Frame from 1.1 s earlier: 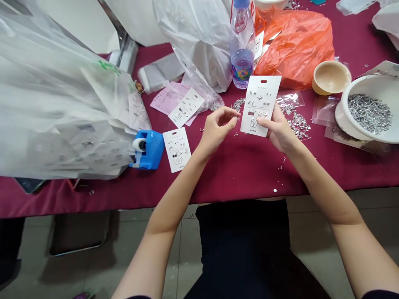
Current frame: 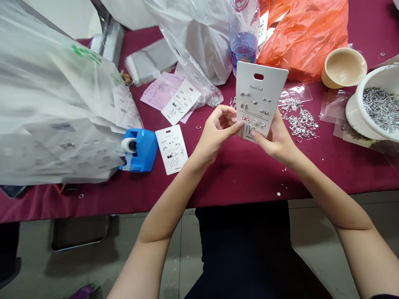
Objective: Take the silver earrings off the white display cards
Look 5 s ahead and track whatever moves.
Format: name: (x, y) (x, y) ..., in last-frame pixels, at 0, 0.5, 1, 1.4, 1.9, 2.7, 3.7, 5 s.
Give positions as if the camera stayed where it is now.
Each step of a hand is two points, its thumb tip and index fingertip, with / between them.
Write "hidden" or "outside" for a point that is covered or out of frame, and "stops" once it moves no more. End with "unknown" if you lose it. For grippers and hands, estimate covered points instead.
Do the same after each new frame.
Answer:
white earring display card: (259, 100) (260, 99) (263, 96) (258, 100) (236, 104) (224, 96) (210, 99) (228, 122)
left hand: (247, 122)/(233, 121) (248, 125)/(241, 125) (246, 121)/(240, 123) (249, 122)/(241, 124) (240, 120)/(232, 123) (234, 116)/(228, 120) (235, 124)/(224, 126) (233, 131)/(226, 140)
right hand: (245, 136)/(248, 98) (246, 132)/(250, 99) (248, 130)/(251, 96) (245, 135)/(249, 99) (250, 133)/(242, 97) (295, 131)/(286, 128) (283, 129)/(282, 133) (226, 138)/(236, 136)

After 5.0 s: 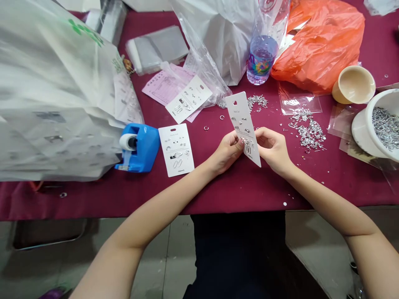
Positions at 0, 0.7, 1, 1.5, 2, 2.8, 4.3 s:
white earring display card: (244, 128) (249, 129) (246, 132) (235, 114) (225, 105) (233, 116) (235, 135)
left hand: (251, 140)/(238, 145) (255, 143)/(246, 139) (254, 146)/(242, 141) (252, 135)/(238, 132) (249, 131)/(232, 132) (254, 136)/(237, 137) (252, 147)/(241, 149)
right hand: (242, 146)/(250, 143) (244, 147)/(252, 144) (244, 148)/(251, 145) (287, 103)/(288, 106) (301, 117)/(293, 117) (263, 131)/(267, 132) (251, 149)/(251, 154)

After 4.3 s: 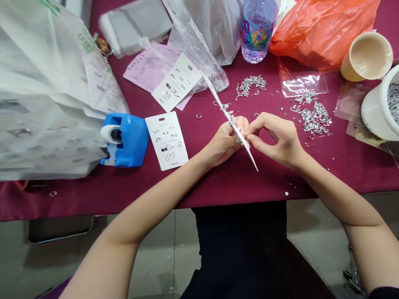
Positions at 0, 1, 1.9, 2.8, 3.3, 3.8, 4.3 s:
white earring display card: (229, 120) (255, 94) (363, 18) (303, 56) (290, 67) (265, 86) (260, 89)
left hand: (249, 132)/(237, 137) (250, 123)/(237, 118) (239, 94)/(240, 95) (242, 108)/(236, 108) (261, 117)/(245, 116) (253, 109)/(249, 110) (255, 119)/(253, 121)
right hand: (249, 136)/(248, 142) (266, 122)/(245, 116) (328, 62)/(328, 34) (285, 86)/(283, 61) (276, 97)/(271, 76) (254, 119)/(250, 91) (251, 123)/(247, 101)

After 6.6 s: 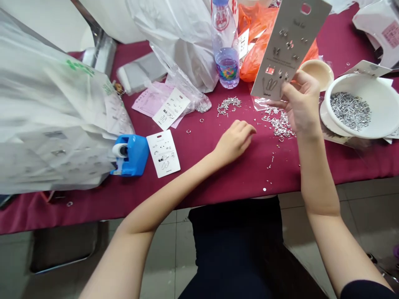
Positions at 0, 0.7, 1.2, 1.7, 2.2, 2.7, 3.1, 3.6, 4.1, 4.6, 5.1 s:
white earring display card: (289, 48) (298, 50) (293, 52) (286, 56) (271, 65) (253, 99) (250, 99) (254, 94) (219, 168) (214, 166) (212, 163)
left hand: (249, 135)/(253, 135) (274, 129)/(275, 130) (274, 127)/(276, 128) (263, 127)/(267, 124) (250, 127)/(244, 122) (218, 128)/(222, 129) (221, 133)/(221, 133) (223, 136)/(221, 137) (224, 133)/(224, 136) (225, 135)/(224, 136) (226, 136)/(224, 137)
right hand: (274, 79)/(274, 74) (278, 77)/(280, 74) (282, 74)/(281, 80) (279, 79)/(277, 85) (267, 91)/(268, 90) (240, 129)/(245, 129) (238, 130)/(243, 131) (244, 119)/(242, 126) (226, 152)/(224, 155) (230, 148)/(223, 157) (231, 146)/(222, 155)

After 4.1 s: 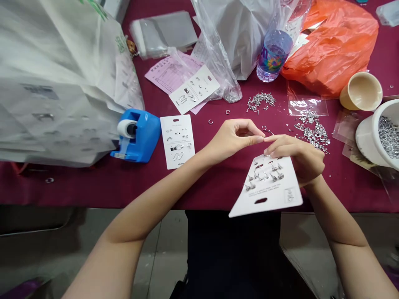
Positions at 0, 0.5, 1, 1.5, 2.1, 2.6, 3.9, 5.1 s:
white earring display card: (268, 184) (247, 173) (244, 168) (246, 157) (308, 128) (304, 130) (295, 149) (313, 152)
left hand: (273, 139)/(261, 139) (272, 141)/(260, 139) (267, 141)/(259, 140) (261, 133)/(256, 131) (277, 145)/(268, 142) (270, 145)/(265, 145) (277, 151)/(261, 146) (278, 149)/(270, 149)
right hand: (284, 167)/(274, 168) (270, 156)/(261, 165) (269, 154)/(259, 162) (268, 148)/(258, 151) (293, 142)/(278, 145) (280, 148)/(275, 141) (277, 155)/(272, 150) (297, 148)/(281, 150)

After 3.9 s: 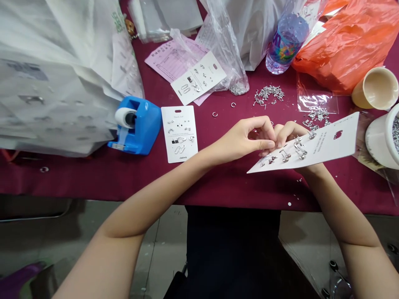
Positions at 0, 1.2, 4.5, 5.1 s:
white earring display card: (310, 148) (331, 152) (282, 103) (275, 104)
left hand: (290, 149)/(269, 143) (292, 147)/(280, 147) (286, 144)/(273, 134) (285, 155)/(274, 137)
right hand: (291, 154)/(282, 147) (314, 147)/(293, 148) (274, 141)/(276, 136) (274, 142)/(280, 133)

